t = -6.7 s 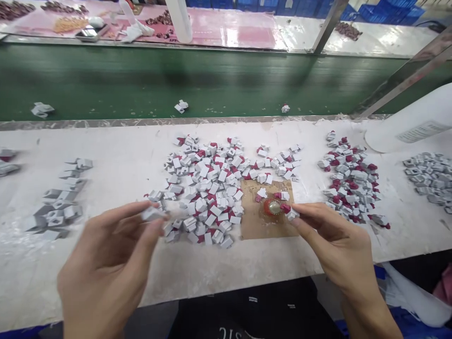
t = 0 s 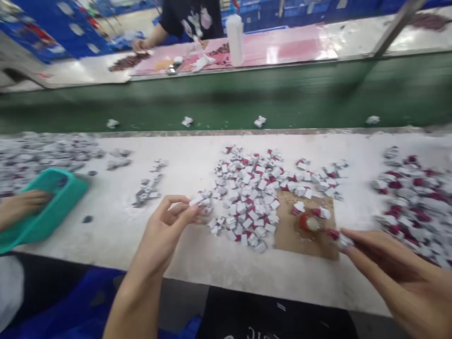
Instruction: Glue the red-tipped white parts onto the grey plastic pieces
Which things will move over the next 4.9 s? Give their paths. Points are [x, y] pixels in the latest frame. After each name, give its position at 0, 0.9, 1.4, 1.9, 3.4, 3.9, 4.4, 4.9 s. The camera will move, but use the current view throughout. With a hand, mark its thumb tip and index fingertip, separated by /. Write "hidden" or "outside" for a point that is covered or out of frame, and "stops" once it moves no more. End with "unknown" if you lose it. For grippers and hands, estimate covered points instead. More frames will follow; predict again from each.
grey plastic piece: [197, 201] [315, 211] [387, 210] [343, 190] [254, 120] stops
red-tipped white part: [341, 239] [341, 229] [437, 224] [369, 194] [258, 116] stops
grey plastic piece: hidden hidden hidden hidden hidden [177, 212] [217, 209] [312, 211]
red-tipped white part: [373, 120] [373, 120] [373, 120] [373, 120] hidden [343, 230] [329, 229] [362, 225]
left hand: [201, 205]/[186, 204] [309, 214]/[306, 210] [362, 215]/[357, 204] [330, 199]/[328, 194] [152, 201]/[162, 192] [180, 205]/[180, 207] [231, 214]/[226, 206] [326, 217]/[322, 214]
right hand: [346, 247]/[342, 236] [336, 235]/[329, 226] [385, 220]/[382, 205] [333, 199]/[325, 188] unknown

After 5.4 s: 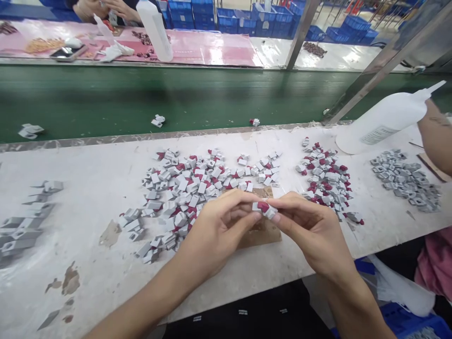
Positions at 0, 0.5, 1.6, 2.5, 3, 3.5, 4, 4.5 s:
grey plastic piece: [256, 206] [226, 178] [205, 171] [170, 153] [159, 147] [139, 140] [192, 134] [262, 159]
red-tipped white part: [268, 210] [238, 180] [222, 172] [171, 160] [154, 156] [131, 158] [183, 155] [251, 173]
red-tipped white part: [255, 122] [255, 122] [255, 122] [255, 122] [255, 122] [199, 105] [295, 139] [303, 175]
left hand: [265, 209]/[271, 208] [240, 190]/[241, 178] [223, 195]/[215, 175] [202, 153]/[189, 155] [160, 130]/[154, 125] [140, 139]/[128, 131] [191, 128]/[187, 131] [262, 154]/[262, 156]
right hand: [268, 212]/[267, 203] [235, 185]/[234, 175] [217, 172]/[223, 165] [207, 150]/[215, 143] [176, 156]/[158, 157] [195, 115]/[200, 108] [284, 142]/[279, 143] [305, 176]/[301, 173]

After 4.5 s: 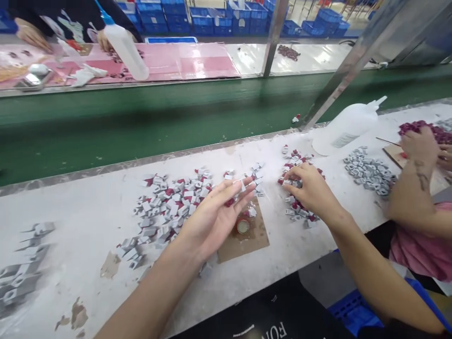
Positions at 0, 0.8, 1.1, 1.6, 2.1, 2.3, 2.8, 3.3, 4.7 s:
grey plastic piece: [241, 186] [260, 184] [255, 184] [242, 187] [237, 194] [236, 197] [235, 204] [229, 211] [163, 143]
red-tipped white part: [232, 201] [256, 194] [253, 198] [261, 186] [248, 191] [245, 196] [244, 204] [236, 213] [166, 138]
red-tipped white part: [296, 119] [296, 119] [296, 119] [296, 119] [296, 119] [296, 119] [296, 119] [296, 119] [235, 167]
left hand: [241, 180]/[239, 185] [264, 177]/[260, 184] [257, 178]/[254, 183] [251, 190]/[245, 189] [249, 205]/[244, 196] [251, 208]/[243, 198] [253, 216]/[243, 203] [242, 222]/[235, 218] [173, 151]/[169, 139]
right hand: [286, 184]/[283, 181] [258, 192]/[251, 194] [254, 203]/[255, 202] [263, 196]/[271, 191] [252, 202]/[251, 188] [249, 205]/[247, 196] [250, 210]/[245, 200] [242, 218]/[235, 211] [229, 165]/[230, 161]

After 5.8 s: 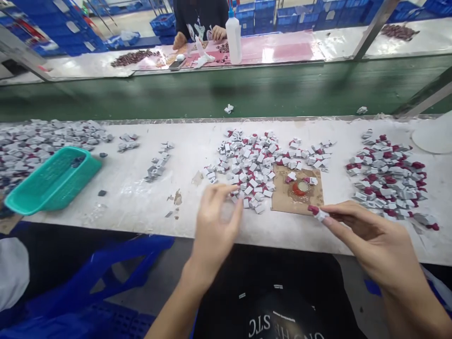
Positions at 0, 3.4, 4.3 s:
red-tipped white part: [318, 213] [320, 156] [296, 138]
right hand: [319, 218]/[317, 212] [327, 171]/[324, 168] [294, 161]/[295, 157]

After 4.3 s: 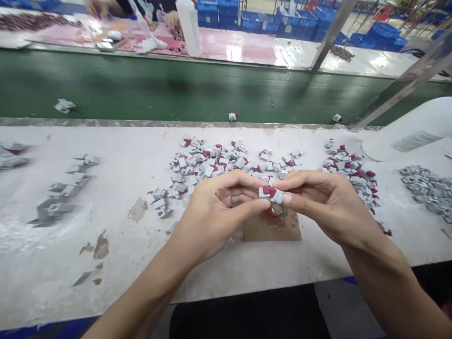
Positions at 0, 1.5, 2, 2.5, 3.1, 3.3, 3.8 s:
red-tipped white part: [274, 194] [183, 107] stops
grey plastic piece: [263, 192] [179, 110] stops
red-tipped white part: [232, 117] hidden hidden [296, 211] [292, 206] [302, 201] [285, 210]
grey plastic piece: hidden hidden [52, 189] [184, 198] [248, 202] [265, 200] [271, 208]
left hand: [280, 205]/[271, 194] [86, 185]/[84, 177] [61, 192]/[57, 190] [189, 199]/[189, 194] [257, 206]/[252, 203] [275, 203]/[272, 202] [288, 216]/[284, 209]

